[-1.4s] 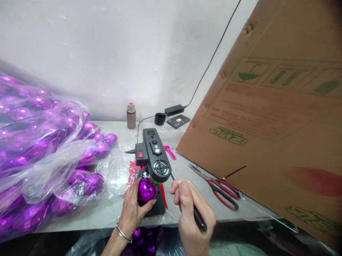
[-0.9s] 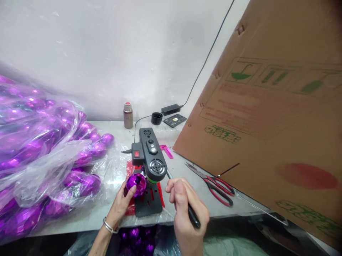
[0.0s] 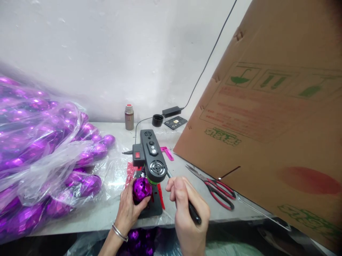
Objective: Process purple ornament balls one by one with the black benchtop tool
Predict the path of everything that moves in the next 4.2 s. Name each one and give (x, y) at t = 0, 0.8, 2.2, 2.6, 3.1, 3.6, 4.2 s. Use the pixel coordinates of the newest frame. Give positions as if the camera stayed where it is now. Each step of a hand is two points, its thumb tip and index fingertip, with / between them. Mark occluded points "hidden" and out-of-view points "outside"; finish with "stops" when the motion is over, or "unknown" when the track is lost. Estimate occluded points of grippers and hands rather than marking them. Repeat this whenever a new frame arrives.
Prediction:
purple faceted ornament ball: (142, 189) (142, 191) (149, 193) stops
black lever handle of benchtop tool: (186, 201) (186, 203) (182, 209) (180, 209) (181, 208) (180, 208) (176, 208)
left hand: (144, 194)/(135, 177) (144, 196)/(137, 179) (154, 201)/(143, 181) stops
right hand: (179, 180)/(173, 204) (179, 182)/(173, 206) (179, 193)/(168, 211) (179, 193)/(167, 211) (179, 196)/(168, 212) stops

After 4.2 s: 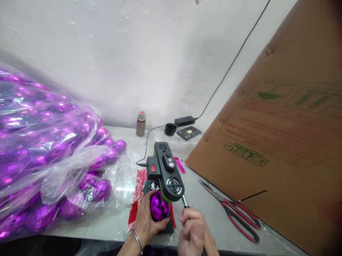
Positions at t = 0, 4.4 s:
black lever handle of benchtop tool: (196, 233) (204, 226)
left hand: (163, 215)/(154, 192) (65, 222)/(74, 215)

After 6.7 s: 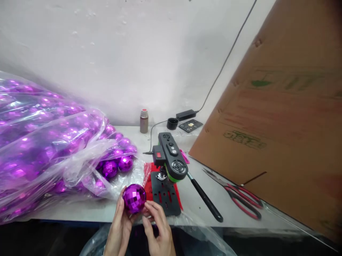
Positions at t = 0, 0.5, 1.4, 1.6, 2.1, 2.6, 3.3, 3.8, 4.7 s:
purple faceted ornament ball: (134, 198) (146, 196) (151, 192) (153, 192) (161, 193) (161, 193) (158, 191) (165, 195) (166, 197)
left hand: (122, 197)/(126, 186) (144, 193)/(139, 186) (154, 192)/(145, 182) (157, 194)/(146, 182) (167, 199)/(156, 180) (168, 198)/(157, 180) (162, 194)/(151, 182) (171, 200)/(160, 182) (170, 203)/(160, 185)
right hand: (146, 219)/(142, 205) (155, 226)/(152, 212) (196, 211)/(206, 192) (201, 198)/(194, 182) (204, 195)/(194, 185) (204, 196)/(195, 186) (204, 196)/(195, 186) (203, 199)/(195, 188) (200, 198)/(191, 208)

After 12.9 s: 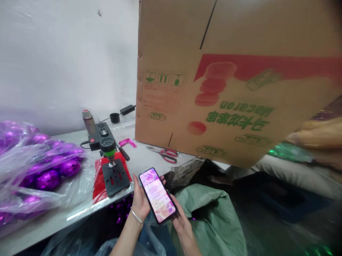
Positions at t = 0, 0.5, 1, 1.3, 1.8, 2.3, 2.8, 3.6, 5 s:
black smartphone: (157, 195) (160, 198) (160, 200) (160, 201) (160, 200) (161, 202) (158, 198) (160, 199) (170, 213)
left hand: (136, 175)/(156, 173) (140, 173)/(161, 178) (143, 173)/(163, 180) (143, 173)/(163, 182) (143, 174)/(162, 180) (144, 175)/(163, 183) (141, 173)/(159, 179) (143, 173)/(159, 179) (154, 180)/(173, 188)
right hand: (174, 217)/(169, 195) (180, 215)/(176, 200) (171, 204)/(167, 190) (167, 207)/(162, 193) (169, 235)/(164, 221) (175, 208)/(168, 192) (167, 232)/(163, 212) (168, 230)/(163, 212) (168, 199)/(161, 191)

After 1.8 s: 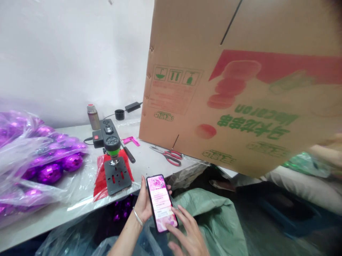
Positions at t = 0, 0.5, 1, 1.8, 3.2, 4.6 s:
black smartphone: (161, 203) (163, 206) (160, 201) (162, 202) (172, 219) (171, 202)
left hand: (145, 175)/(165, 183) (146, 176)/(166, 186) (143, 173)/(162, 181) (145, 174)/(161, 181) (157, 182)/(176, 192) (151, 174)/(170, 181)
right hand: (169, 242)/(165, 226) (177, 214)/(171, 197) (167, 237)/(164, 217) (168, 235)/(164, 216) (171, 204)/(163, 195) (186, 226)/(178, 217)

